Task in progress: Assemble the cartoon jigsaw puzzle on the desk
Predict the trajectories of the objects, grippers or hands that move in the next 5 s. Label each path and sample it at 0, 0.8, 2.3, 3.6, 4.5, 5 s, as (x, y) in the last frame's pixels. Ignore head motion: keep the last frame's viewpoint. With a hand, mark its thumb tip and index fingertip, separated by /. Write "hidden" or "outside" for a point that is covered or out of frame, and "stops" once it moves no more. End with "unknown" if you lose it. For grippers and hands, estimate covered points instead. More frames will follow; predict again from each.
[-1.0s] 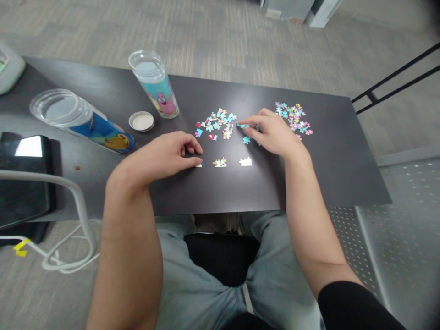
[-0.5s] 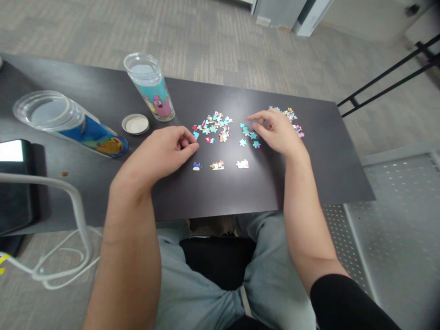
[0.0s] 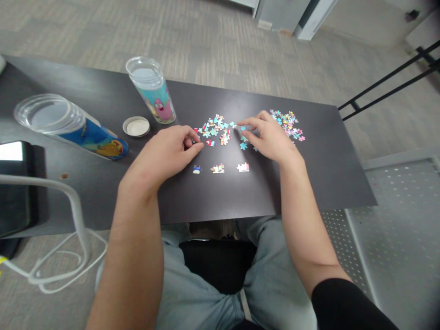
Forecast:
cream and pink puzzle edge piece: (224, 139) (224, 139) (234, 142) (235, 145) (229, 155) (225, 163)
left hand: (201, 147)/(197, 147) (217, 147)/(221, 137) (207, 138)/(206, 135) (220, 169)/(209, 159) (217, 165)/(207, 156) (217, 164)/(207, 155)
right hand: (243, 134)/(234, 127) (232, 142)/(226, 141) (236, 146)/(232, 143) (237, 145)/(236, 144) (229, 160)/(230, 154) (224, 169)/(228, 163)

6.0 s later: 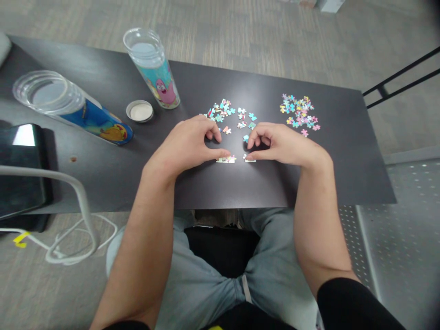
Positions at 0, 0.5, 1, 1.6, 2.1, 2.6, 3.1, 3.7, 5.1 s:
teal and white puzzle edge piece: hidden hidden hidden hidden (217, 119) (215, 125) (213, 131) (209, 145) (209, 160)
blue and purple puzzle piece: hidden (201, 124) (203, 128) (207, 134) (209, 137) stops
left hand: (226, 154)/(217, 143) (200, 129)/(197, 126) (199, 134)/(197, 133) (203, 134)/(196, 131) (197, 125)/(194, 121) (197, 128)/(195, 123) (199, 131)/(198, 129) (202, 152)/(201, 146) (207, 159)/(204, 157)
right hand: (243, 160)/(250, 151) (240, 138)/(237, 136) (229, 132)/(223, 130) (226, 129)/(228, 122) (224, 119)/(225, 118) (218, 128)/(215, 124) (210, 136)/(216, 130) (202, 150)/(208, 136) (232, 113)/(228, 113)

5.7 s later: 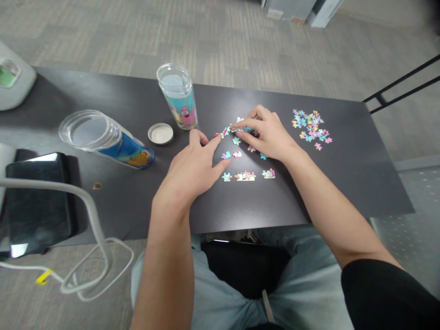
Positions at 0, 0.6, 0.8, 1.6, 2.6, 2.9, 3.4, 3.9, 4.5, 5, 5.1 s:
multicolored puzzle edge piece: hidden (233, 127) (234, 128) (233, 161) (235, 176) (236, 177) stops
left hand: (223, 161)/(220, 140) (221, 170)/(209, 136) (221, 171)/(210, 136) (223, 176)/(211, 140) (229, 175)/(213, 139) (232, 175)/(216, 137) stops
right hand: (239, 133)/(229, 128) (234, 131)/(228, 127) (234, 131)/(231, 127) (230, 160)/(230, 153) (232, 177)/(233, 174) (238, 174)/(238, 171) (236, 183)/(241, 175) (238, 177)/(245, 171) stops

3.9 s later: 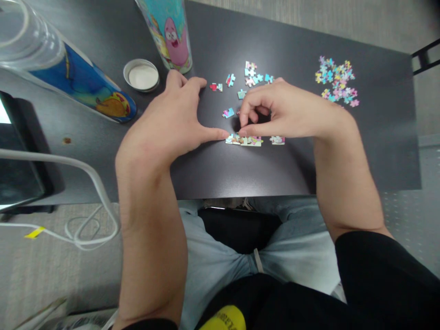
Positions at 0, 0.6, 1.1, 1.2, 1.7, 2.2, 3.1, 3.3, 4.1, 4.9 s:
left hand: (229, 139)/(212, 89) (233, 140)/(217, 88) (229, 141)/(215, 89) (230, 141)/(215, 89) (234, 134)/(214, 88) (229, 118)/(214, 89) (214, 107)/(209, 86) (216, 113)/(208, 86) (231, 105)/(232, 88) (231, 90)/(230, 83)
right hand: (240, 141)/(249, 134) (237, 143)/(246, 135) (238, 143)/(247, 135) (237, 144)/(246, 135) (240, 121)/(252, 113) (169, 202)/(146, 173) (280, 97)/(273, 96) (282, 101)/(277, 100) (260, 74)/(250, 68) (255, 69)/(256, 65)

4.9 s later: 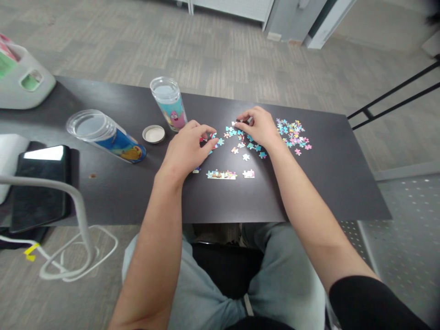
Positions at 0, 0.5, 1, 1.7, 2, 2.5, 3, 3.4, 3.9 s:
pink and white puzzle edge piece: (234, 124) (233, 128) (234, 127) (247, 171) (240, 174) (241, 174) stops
left hand: (215, 142)/(216, 136) (216, 149)/(216, 139) (232, 176)/(226, 155) (234, 174)/(229, 154) (232, 174)/(228, 154) (233, 174)/(229, 155) (240, 173)/(236, 157) (241, 174)/(236, 156) (238, 162)/(232, 148)
right hand: (236, 126)/(236, 124) (232, 132)/(235, 125) (235, 132)/(235, 128) (243, 169)/(246, 156) (239, 176)/(241, 163) (243, 174)/(249, 170) (241, 176)/(249, 170) (243, 176)/(248, 170) (241, 175)/(252, 172)

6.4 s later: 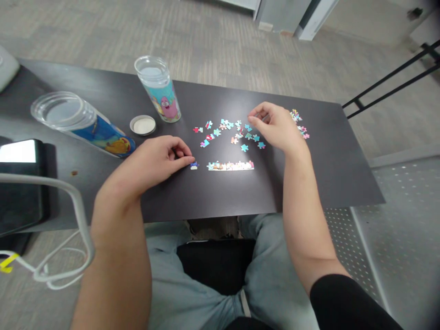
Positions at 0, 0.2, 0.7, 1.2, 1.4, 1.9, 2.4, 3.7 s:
red and teal puzzle edge piece: (198, 129) (198, 129) (198, 129) (198, 129) (199, 131) (205, 139) (204, 139) (212, 145)
left hand: (196, 159)/(189, 161) (196, 161)/(189, 161) (195, 161)/(190, 160) (195, 161)/(190, 160) (196, 161)/(191, 159) (194, 161)/(190, 159) (190, 158)/(189, 160) (203, 149)/(199, 148)
right hand: (251, 122)/(249, 121) (246, 124)/(244, 124) (226, 138)/(220, 137) (220, 144)/(211, 138) (212, 148)/(199, 134) (212, 140)/(208, 140) (209, 141)/(210, 142) (210, 145)/(215, 141)

